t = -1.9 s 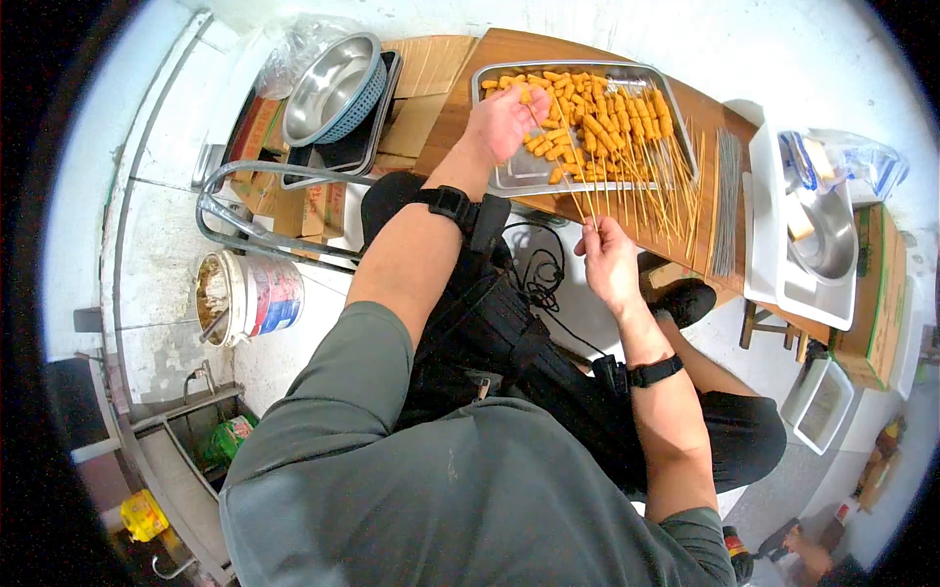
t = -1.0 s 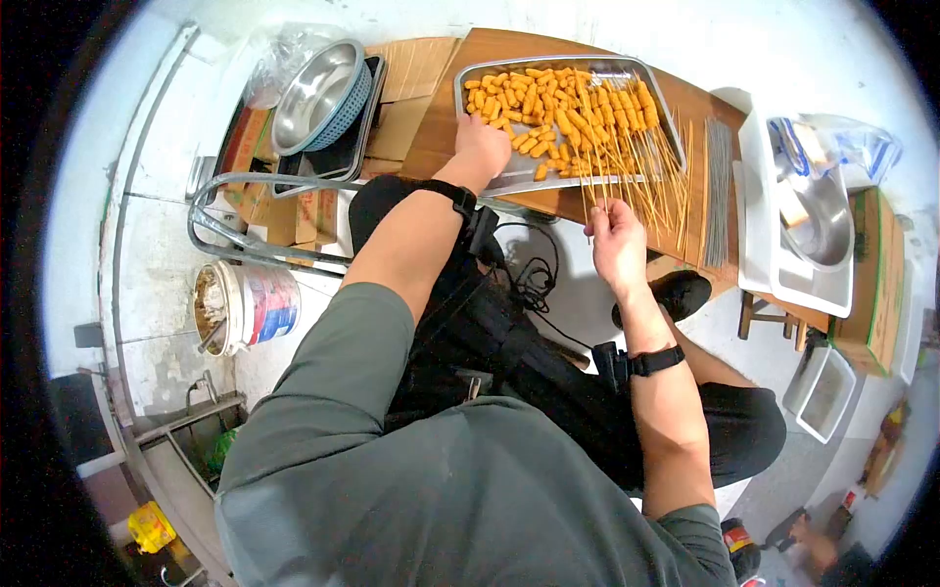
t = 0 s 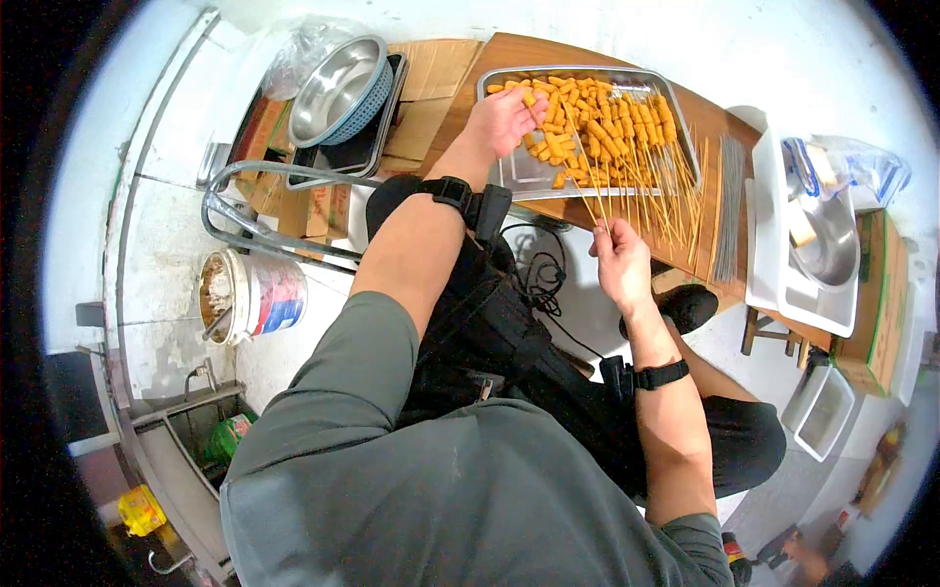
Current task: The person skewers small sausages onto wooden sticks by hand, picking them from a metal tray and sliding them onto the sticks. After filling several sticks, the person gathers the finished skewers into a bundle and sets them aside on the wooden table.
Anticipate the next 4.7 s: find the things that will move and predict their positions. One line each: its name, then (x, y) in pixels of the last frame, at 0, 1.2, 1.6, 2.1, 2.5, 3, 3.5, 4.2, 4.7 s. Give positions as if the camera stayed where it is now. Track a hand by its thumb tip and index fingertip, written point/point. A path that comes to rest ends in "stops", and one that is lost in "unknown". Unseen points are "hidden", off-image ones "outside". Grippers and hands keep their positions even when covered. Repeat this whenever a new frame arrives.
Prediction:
few wooden skewer sticks: (586, 176) (587, 177) (588, 175) (595, 172) (606, 174) hidden hidden hidden hidden
wooden skewer stick: hidden hidden hidden hidden hidden (685, 131) (603, 148) (562, 166) (565, 165)
small orange sausage: (529, 98) (528, 98) (540, 105) (566, 120) (576, 128) hidden hidden hidden hidden
small orange sausage: hidden hidden hidden hidden hidden hidden (544, 129) (526, 102) (529, 101)
left hand: (521, 83)/(530, 86) (521, 83)/(532, 85) (534, 91)/(546, 93) (560, 109)/(573, 114) (572, 115)/(584, 120) (574, 178)/(557, 166) (539, 113)/(544, 118) (517, 88)/(526, 89) (520, 87)/(532, 85)
right hand: (599, 224)/(597, 228) (598, 225)/(596, 226) (598, 223)/(595, 229) (604, 218)/(601, 224) (613, 214)/(609, 216) (680, 189)/(680, 189) (615, 212)/(609, 209) (595, 230)/(594, 224) (595, 232)/(591, 224)

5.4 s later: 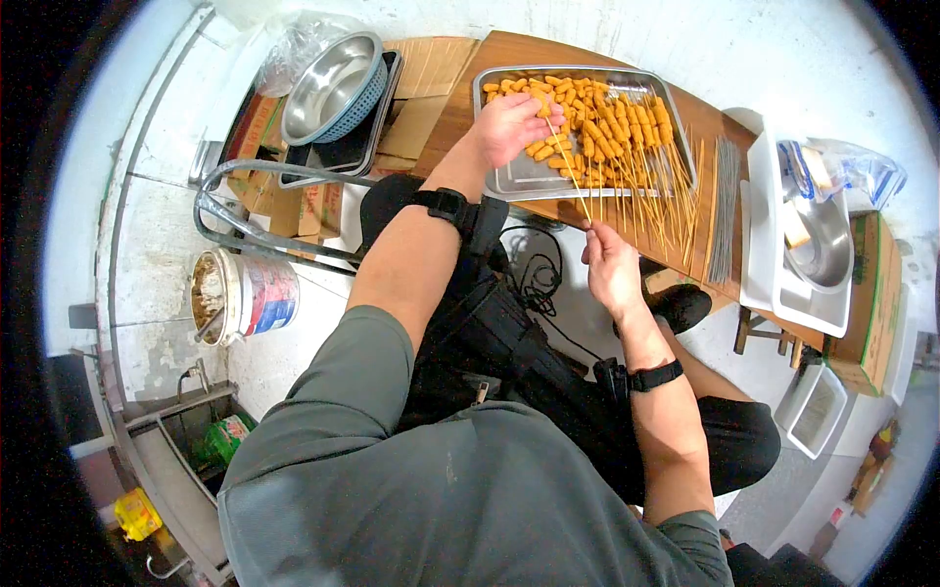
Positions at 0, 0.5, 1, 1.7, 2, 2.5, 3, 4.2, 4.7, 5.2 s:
wooden skewer stick: (567, 164) (581, 163) (609, 153) (609, 161) (578, 167) (569, 169) (571, 169) (590, 165) (627, 157) hidden
small orange sausage: (545, 107) (576, 138) (606, 129) (604, 136) (570, 144) (559, 149) (562, 149) (584, 143) hidden hidden
small orange sausage: hidden hidden hidden hidden (541, 105) (530, 100) (534, 100) (574, 118) hidden hidden
left hand: (537, 95)/(550, 95) (576, 125)/(583, 128) (538, 122)/(542, 127) (564, 161)/(558, 155) (534, 93)/(546, 95) (521, 89)/(536, 90) (525, 88)/(540, 88) (573, 112)/(586, 114) (568, 131)/(558, 146) (556, 155)/(556, 129)
right hand: (593, 229)/(590, 222) (595, 221)/(590, 215) (617, 212)/(608, 207) (618, 216)/(612, 209) (600, 227)/(597, 222) (595, 231)/(592, 222) (597, 228)/(594, 223) (606, 216)/(601, 213) (641, 197)/(641, 187) (678, 204)/(686, 195)

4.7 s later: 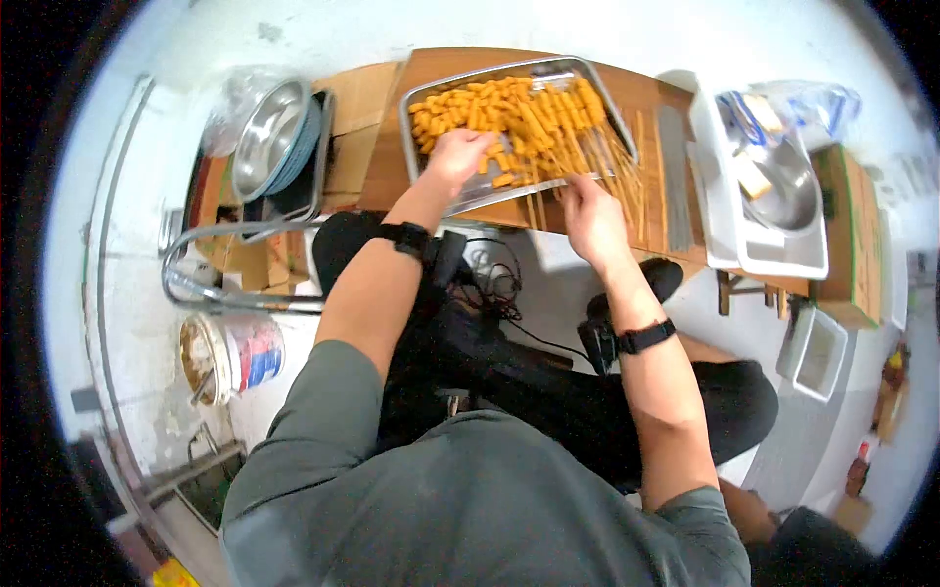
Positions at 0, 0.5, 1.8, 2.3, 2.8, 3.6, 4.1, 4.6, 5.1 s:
bundle of sausage skewers: (573, 136) (573, 136) (573, 136) (577, 145) (574, 139) (594, 127) (619, 131) (648, 107) (648, 110)
left hand: (492, 135)/(487, 151) (487, 160)/(484, 135) (529, 176)/(512, 176) (556, 175)/(550, 177) (543, 168)/(552, 162) (485, 142)/(485, 137) (421, 141)/(396, 140) (414, 149)/(407, 144) (413, 149)/(408, 145)
right hand: (572, 184)/(572, 173) (612, 182)/(620, 170) (656, 190)/(669, 188) (579, 162)/(630, 165) (559, 186)/(613, 127) (599, 154)/(616, 144) (623, 173)/(627, 181) (630, 137)/(631, 143) (633, 137)/(637, 149)

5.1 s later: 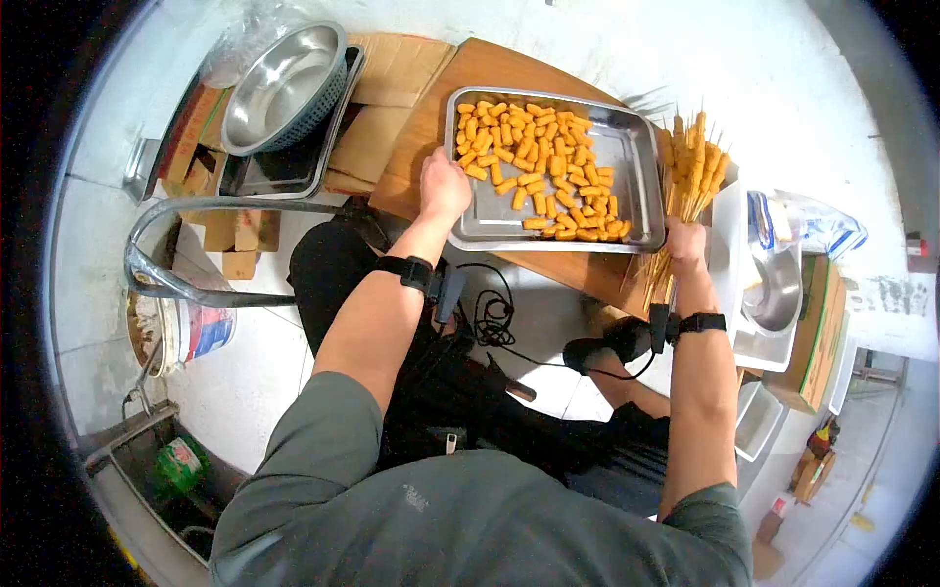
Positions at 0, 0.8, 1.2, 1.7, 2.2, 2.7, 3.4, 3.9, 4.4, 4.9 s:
bundle of sausage skewers: (687, 191) (703, 190) (697, 195) (684, 203) (671, 204) (668, 193) (639, 186) (662, 188) (620, 187) (617, 184)
left hand: (454, 159)/(447, 150) (643, 237)/(647, 219) (559, 203)/(556, 196) (548, 197)/(549, 191) (579, 177)/(573, 156) (566, 178)/(571, 159) (573, 199)/(571, 174) (574, 177)/(571, 175) (538, 201)/(541, 185) (543, 205)/(549, 186)
right hand: (669, 216)/(667, 226) (691, 225)/(690, 219) (683, 227)/(685, 223) (671, 236)/(676, 232) (659, 241)/(664, 239) (660, 223)/(661, 226) (623, 223)/(623, 225) (645, 221)/(643, 224) (606, 212)/(630, 210) (624, 208)/(645, 175)

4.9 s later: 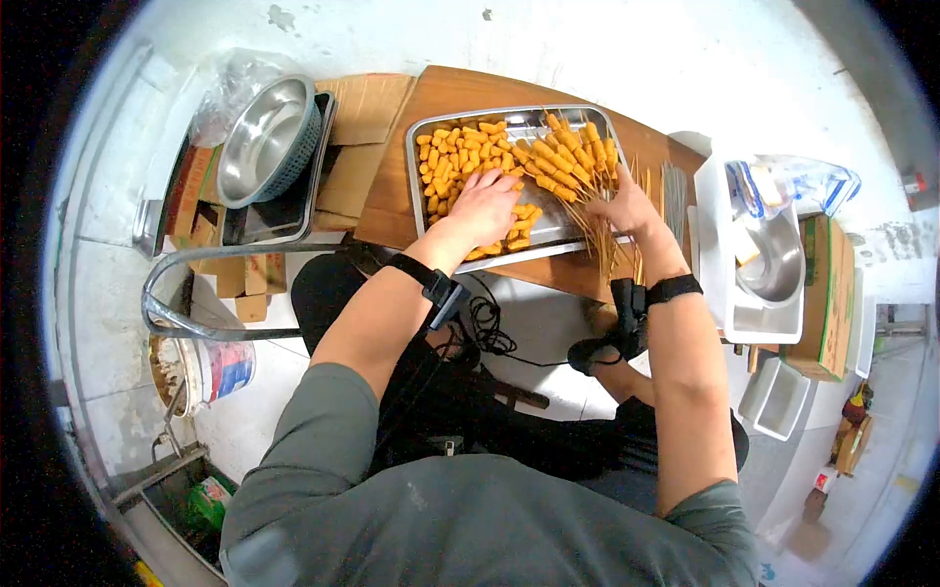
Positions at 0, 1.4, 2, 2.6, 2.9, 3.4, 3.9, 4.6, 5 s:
three wooden skewer sticks: hidden (649, 239) (638, 225) (695, 228) (558, 246) (544, 257) stops
small orange sausage: hidden (501, 210) (494, 202) (488, 197) (507, 191) (493, 183) (485, 182) (492, 184) (502, 193)
left hand: (510, 212)/(514, 194) (495, 196)/(499, 187) (487, 189)/(493, 186) (480, 183)/(485, 184) (498, 178)/(502, 177) (484, 170)/(493, 173) (477, 168)/(483, 170) (486, 171)/(493, 170) (496, 179)/(506, 180)
right hand: (590, 202)/(609, 165) (680, 254)/(684, 260) (633, 271)/(647, 272) (679, 264)/(671, 263) (564, 308)/(562, 312) (551, 319)/(550, 321) stops

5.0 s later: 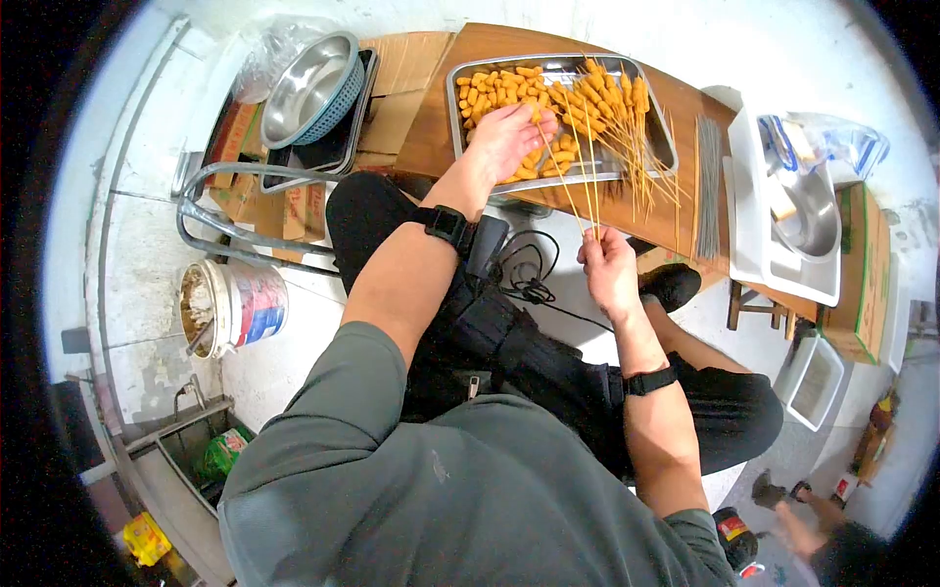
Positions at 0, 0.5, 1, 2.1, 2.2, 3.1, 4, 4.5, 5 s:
three wooden skewer sticks: (579, 172) (607, 162) (603, 165) (569, 170) (570, 171) (575, 170) (627, 134) hidden hidden
pair of wooden skewer sticks: hidden hidden hidden hidden hidden hidden hidden (659, 89) (597, 167)
small orange sausage: hidden hidden hidden (514, 104) (514, 105) (533, 120) hidden hidden hidden
left hand: (529, 101)/(540, 104) (543, 113)/(544, 123) (528, 163)/(521, 150) (507, 95)/(516, 96) (507, 94)/(516, 96) (527, 112)/(538, 112) (551, 142)/(545, 146) (526, 170)/(515, 164) (524, 120)/(526, 124)
right hand: (587, 232)/(584, 242) (605, 216)/(601, 231) (602, 220)/(597, 233) (585, 232)/(582, 242) (585, 232)/(582, 242) (584, 228)/(582, 239) (631, 186)/(627, 197) (675, 138)/(675, 146) (607, 224)/(600, 235)

